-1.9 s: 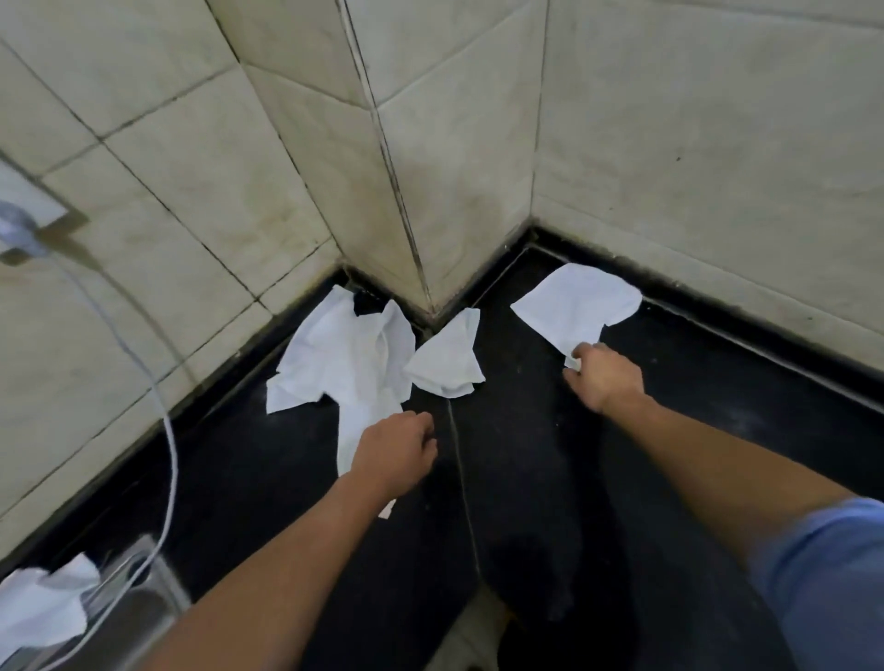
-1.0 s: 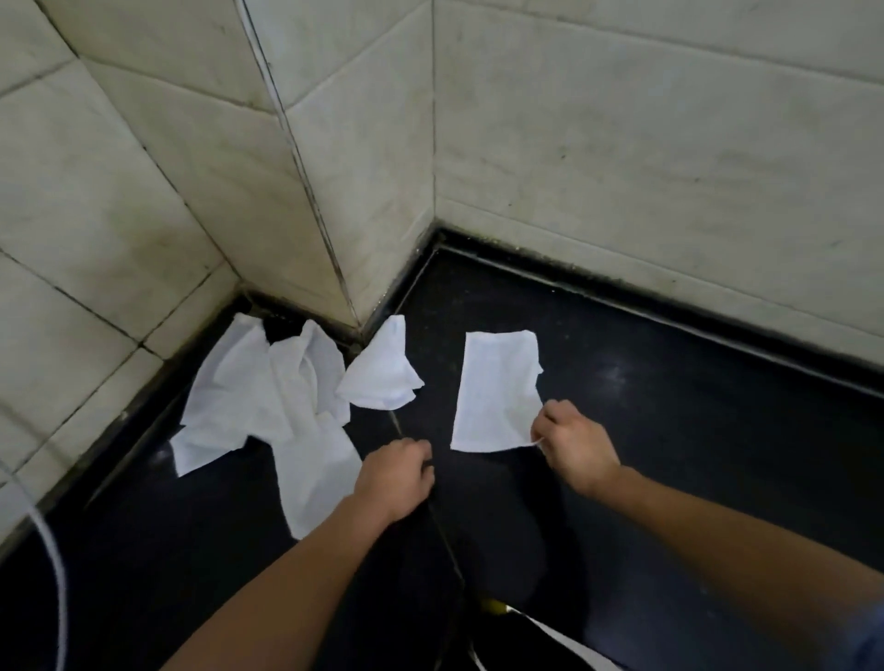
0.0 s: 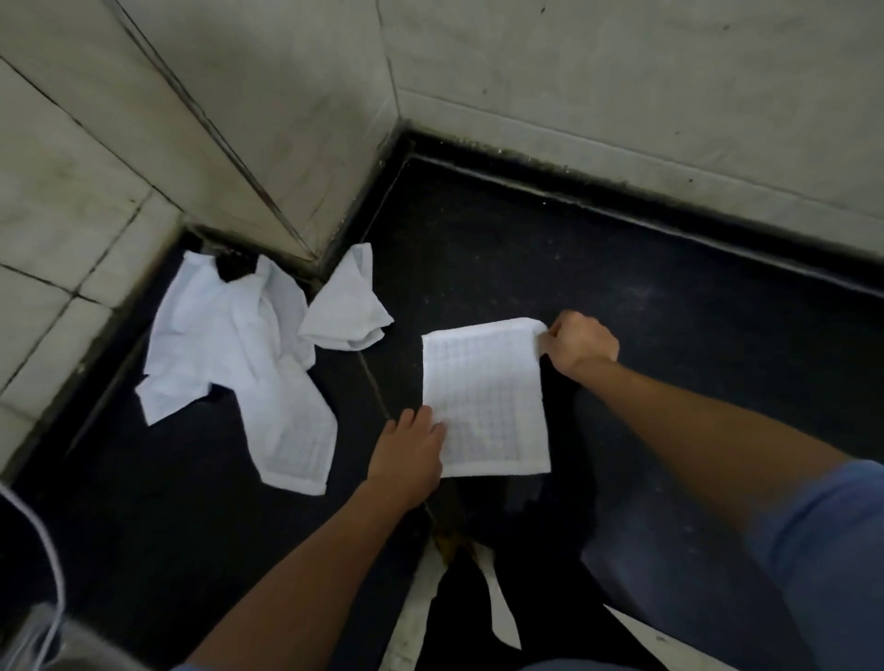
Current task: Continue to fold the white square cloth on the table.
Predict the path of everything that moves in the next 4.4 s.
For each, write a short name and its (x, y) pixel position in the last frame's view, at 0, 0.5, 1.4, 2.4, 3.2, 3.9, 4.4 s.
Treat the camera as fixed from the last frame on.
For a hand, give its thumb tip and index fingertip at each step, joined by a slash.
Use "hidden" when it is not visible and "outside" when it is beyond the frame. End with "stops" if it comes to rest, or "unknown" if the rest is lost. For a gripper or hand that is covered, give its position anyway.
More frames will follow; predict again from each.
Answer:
white square cloth: (485, 398) (490, 394) (500, 413) (505, 399) (505, 404) (523, 417) (520, 399)
left hand: (434, 450)/(439, 423) (450, 469)/(456, 456) (459, 476)/(462, 459) (476, 468)/(476, 461) (485, 477)/(479, 460) (447, 411)/(456, 405) (451, 359)/(454, 357)
right hand: (550, 335)/(556, 339) (526, 459)/(532, 411) (578, 503)/(577, 492) (566, 494)/(563, 467) (571, 475)/(583, 475) (595, 424)/(606, 438) (583, 370)/(592, 379)

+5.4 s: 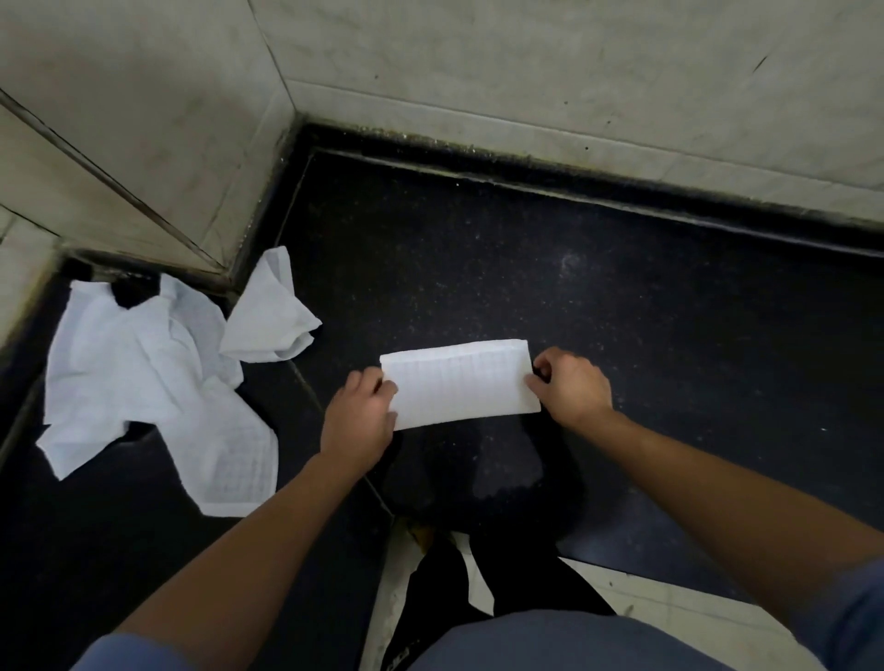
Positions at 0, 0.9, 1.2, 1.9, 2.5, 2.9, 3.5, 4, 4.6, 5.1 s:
white square cloth: (460, 383) (421, 388) (410, 391) (417, 387) (418, 386) (416, 391) (421, 393) (617, 427) outside outside
left hand: (393, 412)/(390, 389) (365, 419)/(359, 384) (321, 460)/(311, 425) (384, 401)/(394, 381) (379, 430)/(387, 418) (357, 453)/(363, 435) (329, 453)/(340, 440) (471, 420)/(484, 405) outside outside
right hand: (530, 374)/(540, 368) (445, 359)/(455, 358) (390, 385)/(399, 390) (440, 346)/(433, 348) (456, 428)/(454, 425) (403, 363)/(406, 331) (421, 379)/(420, 357) (620, 409)/(630, 419) outside outside

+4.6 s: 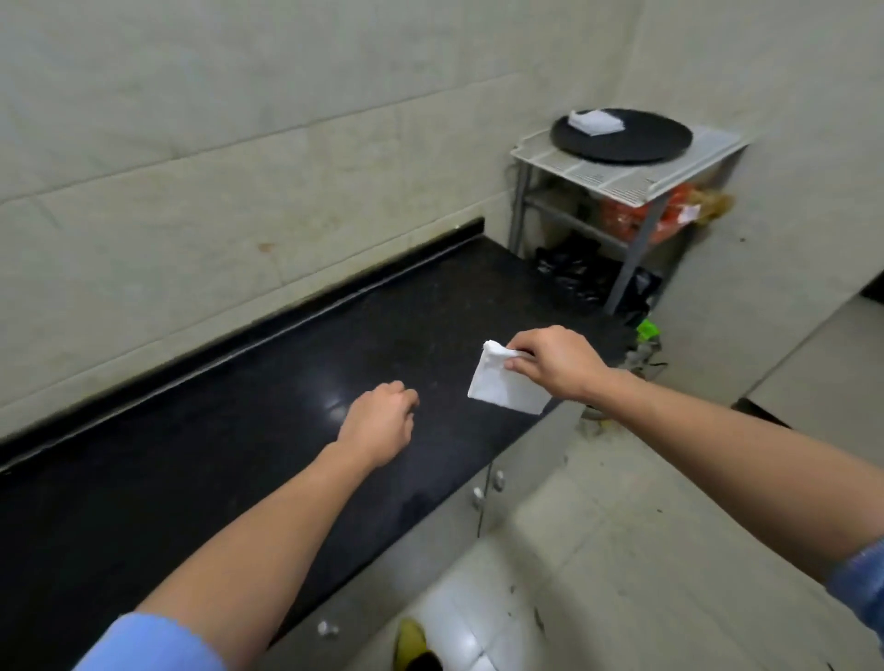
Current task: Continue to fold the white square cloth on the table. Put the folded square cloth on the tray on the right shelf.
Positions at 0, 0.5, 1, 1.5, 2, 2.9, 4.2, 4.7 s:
white square cloth: (506, 380) (664, 275) (738, 175) (709, 126) (647, 135) (617, 140) hidden hidden
left hand: (410, 408)/(414, 402) (572, 277)/(572, 276) (642, 192)/(640, 191) (649, 148)/(644, 147) (613, 141)/(609, 142) (603, 149)/(601, 149) (452, 498)/(431, 505) outside
right hand: (506, 359)/(507, 356) (679, 255)/(671, 257) (749, 155)/(741, 154) (707, 106)/(700, 108) (637, 119)/(633, 120) (621, 135)/(609, 136) (428, 381)/(414, 383) (194, 560)/(181, 559)

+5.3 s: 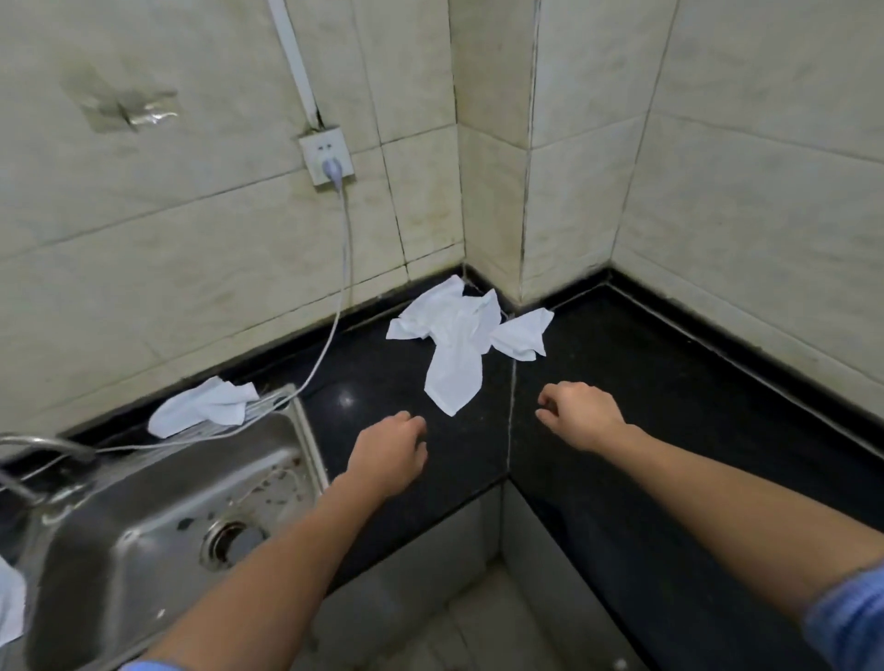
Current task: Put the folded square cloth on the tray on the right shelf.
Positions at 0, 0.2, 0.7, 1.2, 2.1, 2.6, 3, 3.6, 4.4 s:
white square cloth: (522, 335) (522, 335) (519, 333) (526, 334) (615, 448) (614, 443) (642, 431) (620, 427) (607, 449)
left hand: (426, 438)/(423, 432) (426, 406)/(425, 402) (432, 364)/(432, 366) (452, 365)/(454, 362) (547, 406)/(538, 410) (568, 397)/(563, 397) (616, 413)/(608, 402) (592, 408)/(577, 403) (543, 459)/(549, 450)
right hand: (537, 409)/(541, 403) (535, 384)/(539, 380) (529, 350)/(530, 338) (545, 333)/(545, 339) (691, 491)/(680, 482) (661, 429)/(662, 426) (698, 441)/(703, 439) (649, 472)/(651, 465) (640, 499)/(640, 501)

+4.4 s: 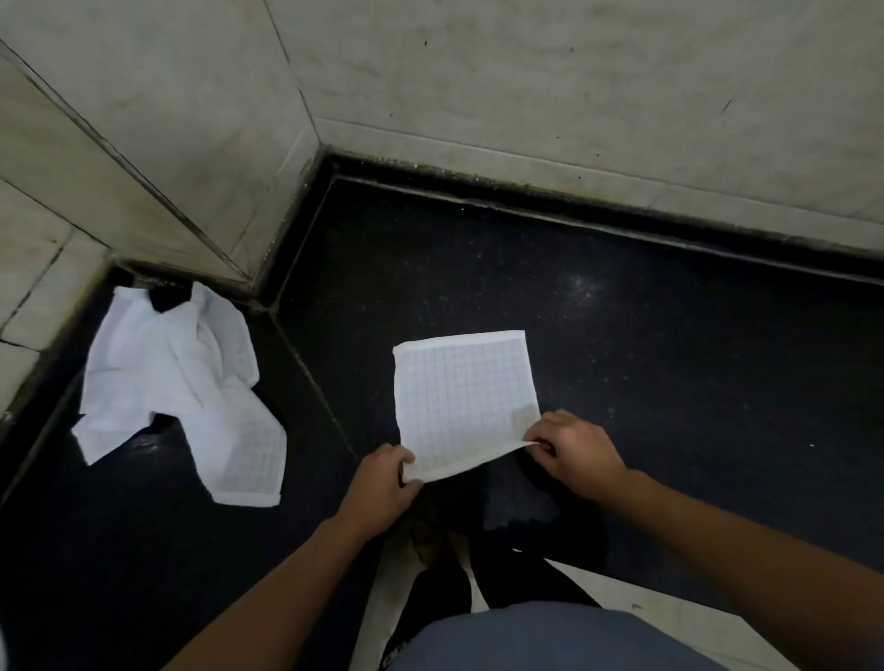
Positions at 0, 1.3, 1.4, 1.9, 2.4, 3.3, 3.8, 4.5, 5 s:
white square cloth: (466, 401) (459, 365) (456, 363) (458, 371) (455, 372) (410, 380) (416, 379) (413, 385) (519, 399)
left hand: (418, 479)/(416, 460) (393, 356)/(378, 362) (400, 359)/(391, 363) (399, 415)/(401, 422) (398, 406)/(402, 369) (327, 442)/(324, 422) (386, 410)/(394, 388) (322, 472)/(326, 453) (403, 397)/(412, 387)
right hand: (527, 446)/(528, 445) (522, 328)/(527, 327) (510, 344)/(514, 342) (531, 381)/(538, 379) (510, 362)/(520, 358) (383, 389)/(402, 388) (463, 406)/(462, 408) (410, 368)/(418, 352) (512, 359)/(531, 358)

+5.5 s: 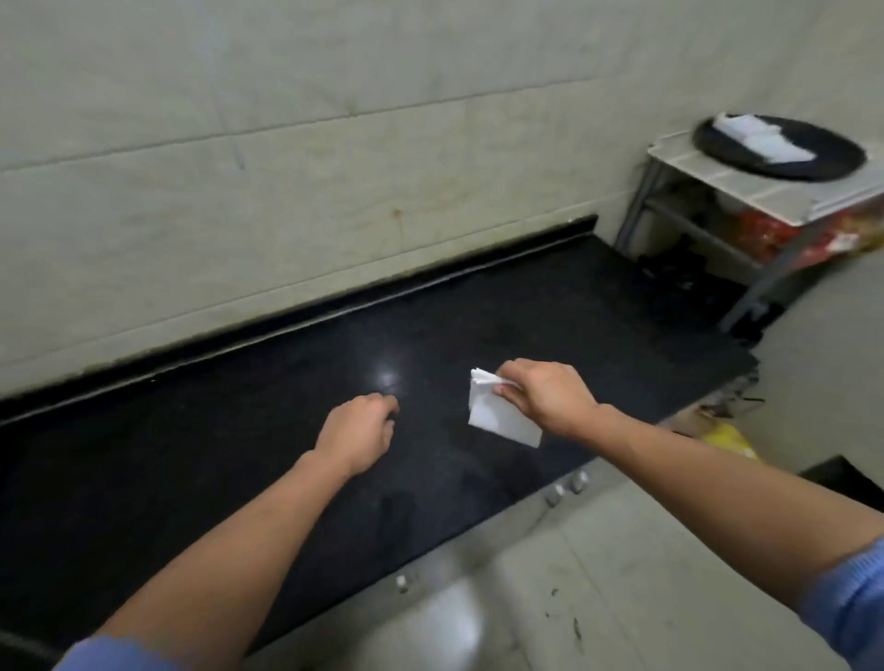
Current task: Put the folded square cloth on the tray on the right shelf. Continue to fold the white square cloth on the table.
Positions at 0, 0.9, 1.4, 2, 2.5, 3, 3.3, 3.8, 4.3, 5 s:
white square cloth: (503, 410) outside (882, 141) (828, 120) (808, 127) (830, 117) (843, 120) hidden hidden hidden
left hand: (392, 415)/(396, 408) (768, 250)/(765, 247) (780, 178)/(776, 180) (773, 160)/(763, 161) (768, 163)/(759, 164) (746, 168)/(742, 163) (684, 220)/(671, 221) (592, 406)/(575, 411) (429, 620)/(401, 625) outside
right hand: (496, 384)/(499, 377) outside outside (797, 113)/(780, 118) (772, 142)/(759, 138) (770, 130)/(759, 126) (718, 165)/(705, 166) (593, 310)/(566, 306) (398, 464)/(368, 461) outside

